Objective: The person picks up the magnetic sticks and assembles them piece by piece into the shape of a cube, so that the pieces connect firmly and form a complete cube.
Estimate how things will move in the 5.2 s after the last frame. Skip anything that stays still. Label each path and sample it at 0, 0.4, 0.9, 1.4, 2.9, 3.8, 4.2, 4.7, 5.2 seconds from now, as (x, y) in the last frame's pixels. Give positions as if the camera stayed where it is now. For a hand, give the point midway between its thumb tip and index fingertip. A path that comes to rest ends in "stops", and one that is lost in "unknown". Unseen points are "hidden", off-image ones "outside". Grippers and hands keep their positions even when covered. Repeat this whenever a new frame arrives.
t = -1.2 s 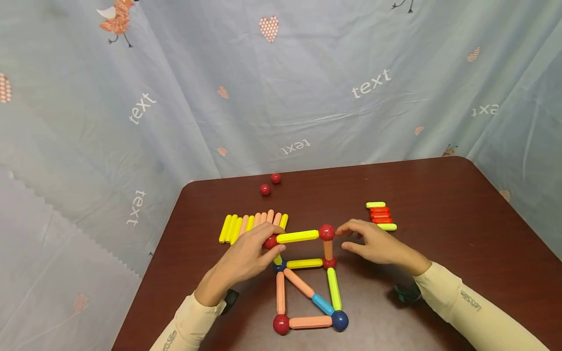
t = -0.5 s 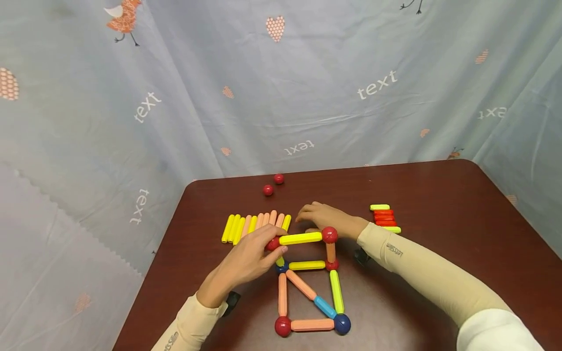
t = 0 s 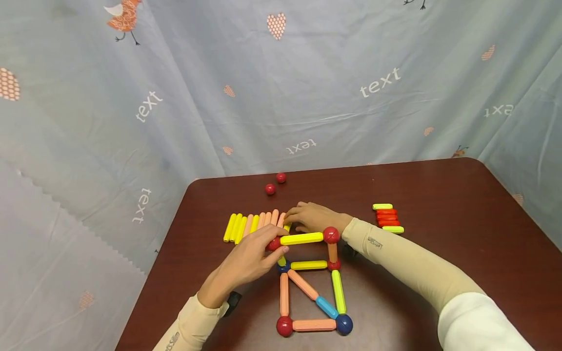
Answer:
long yellow magnetic stick: (287, 226) (298, 229) (318, 216) (346, 229) (296, 252) (299, 247) stops
short lime magnetic stick: (393, 229) (393, 229) (393, 229) (393, 229) (393, 229) (393, 231) (393, 232) (375, 244) (347, 260)
right hand: (279, 229) (285, 230) (310, 220) (334, 233) (290, 255) (358, 233) (377, 233) (361, 247) (332, 261)

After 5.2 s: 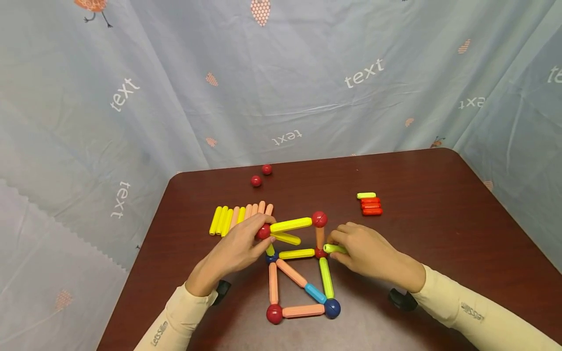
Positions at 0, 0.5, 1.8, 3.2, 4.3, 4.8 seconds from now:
short lime magnetic stick: (334, 249) (312, 258) (310, 255) (306, 248) (306, 262) (303, 266)
right hand: (319, 251) (298, 259) (301, 257) (298, 254) (303, 257) (301, 261)

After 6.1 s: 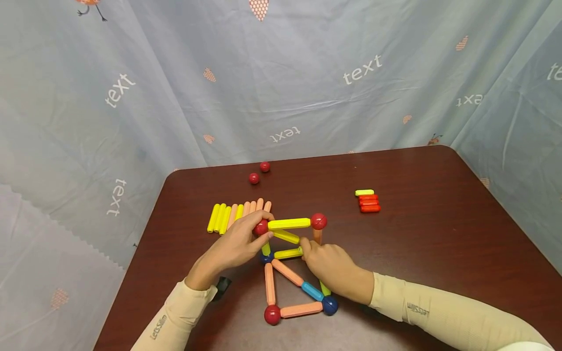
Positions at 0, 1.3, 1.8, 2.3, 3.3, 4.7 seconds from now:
left hand: (263, 229) (262, 231) (262, 232) (264, 234) (265, 224) (201, 211)
right hand: (292, 251) (292, 244) (288, 239) (290, 242) (302, 217) (302, 218)

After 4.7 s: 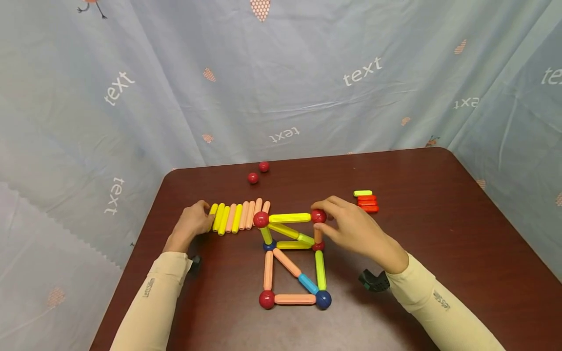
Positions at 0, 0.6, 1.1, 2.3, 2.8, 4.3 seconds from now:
long yellow magnetic stick: (212, 216) (220, 215) (252, 267) (263, 289) stops
left hand: (200, 211) (211, 216) (244, 267) (255, 291) (225, 242) unknown

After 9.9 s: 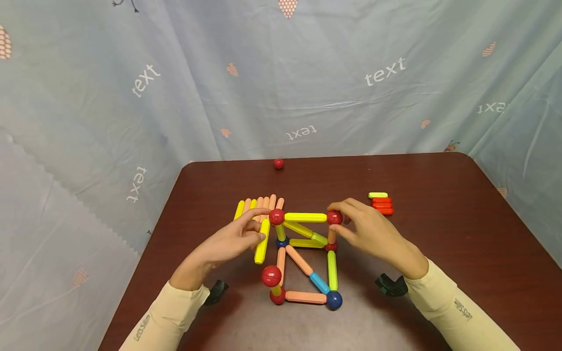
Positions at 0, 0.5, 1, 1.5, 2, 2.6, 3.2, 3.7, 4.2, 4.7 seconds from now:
long yellow magnetic stick: (263, 241) (267, 246) (272, 245) stops
long yellow magnetic stick: (239, 213) (239, 213) (239, 213) (239, 213) (239, 213) (239, 213) (238, 214) (236, 210) (255, 236) hidden
left hand: (257, 223) (260, 225) (263, 222) (265, 219) (269, 212) (264, 207) (228, 204) (222, 205) (246, 222) (259, 228)

